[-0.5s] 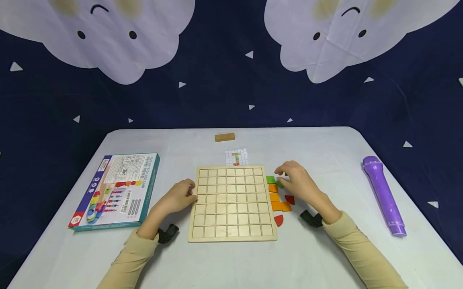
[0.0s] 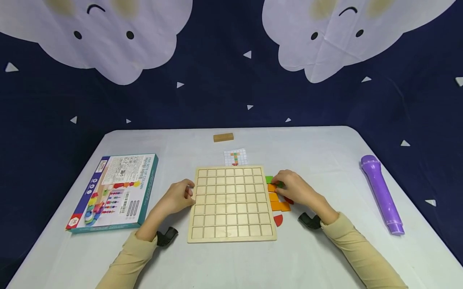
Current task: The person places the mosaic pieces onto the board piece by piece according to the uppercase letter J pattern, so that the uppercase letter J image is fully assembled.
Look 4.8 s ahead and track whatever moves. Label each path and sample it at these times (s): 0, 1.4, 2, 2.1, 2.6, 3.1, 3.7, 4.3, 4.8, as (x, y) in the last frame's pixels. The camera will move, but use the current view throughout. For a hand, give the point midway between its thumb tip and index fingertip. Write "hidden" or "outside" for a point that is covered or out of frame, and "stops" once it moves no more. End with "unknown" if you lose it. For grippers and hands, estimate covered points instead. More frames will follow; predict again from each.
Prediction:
orange square tile: (272, 188) (278, 185) (264, 182) (260, 181) (245, 179) (232, 180) (228, 180) stops
right hand: (274, 188) (279, 188) (265, 184) (262, 184) (246, 181) (234, 182) (229, 182) (227, 183) (239, 175)

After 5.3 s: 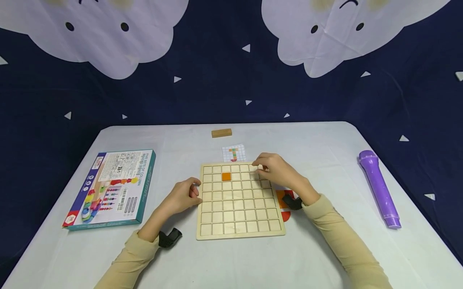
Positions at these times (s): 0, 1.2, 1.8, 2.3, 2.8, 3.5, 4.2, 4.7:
green square tile: hidden (275, 173) (276, 174) (275, 172) (266, 171) (251, 173) (241, 175) (239, 175)
right hand: (255, 169) (274, 172) (277, 175) (276, 173) (267, 172) (251, 174) (242, 177) (239, 178)

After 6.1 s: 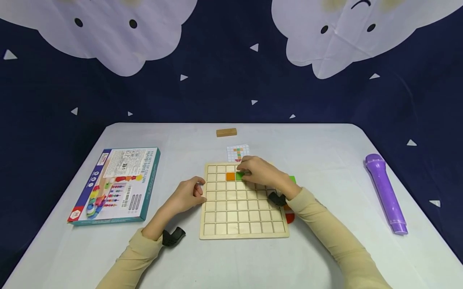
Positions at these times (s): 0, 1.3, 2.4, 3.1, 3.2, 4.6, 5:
orange square tile: (285, 196) (285, 196) (286, 196) (286, 194) (287, 192) (258, 175) (254, 175)
right hand: (240, 175) (273, 181) (287, 196) (288, 195) (289, 194) (259, 176) (255, 177)

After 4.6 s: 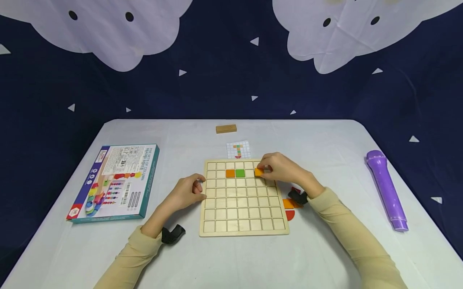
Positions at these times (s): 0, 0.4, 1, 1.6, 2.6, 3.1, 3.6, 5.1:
right hand: (259, 174) (255, 174) (252, 174) (250, 175) (268, 182) (279, 189) (286, 196) (289, 203)

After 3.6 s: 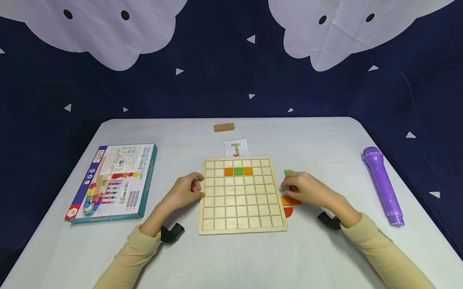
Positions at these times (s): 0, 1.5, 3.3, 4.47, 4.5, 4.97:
orange square tile: (287, 201) (286, 198) (257, 184) (243, 181) stops
right hand: (284, 193) (287, 200) (258, 185) (243, 182) stops

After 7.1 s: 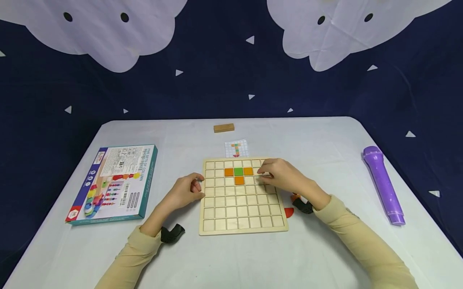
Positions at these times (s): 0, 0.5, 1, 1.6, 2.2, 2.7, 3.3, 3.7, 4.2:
green square tile: (289, 173) (289, 174) (289, 174) (289, 174) (288, 175) (285, 175) (276, 180) (272, 182) (264, 183)
right hand: (259, 178) (276, 177) (286, 177) (291, 175) (290, 176) (288, 176) (279, 180) (274, 183) (266, 185)

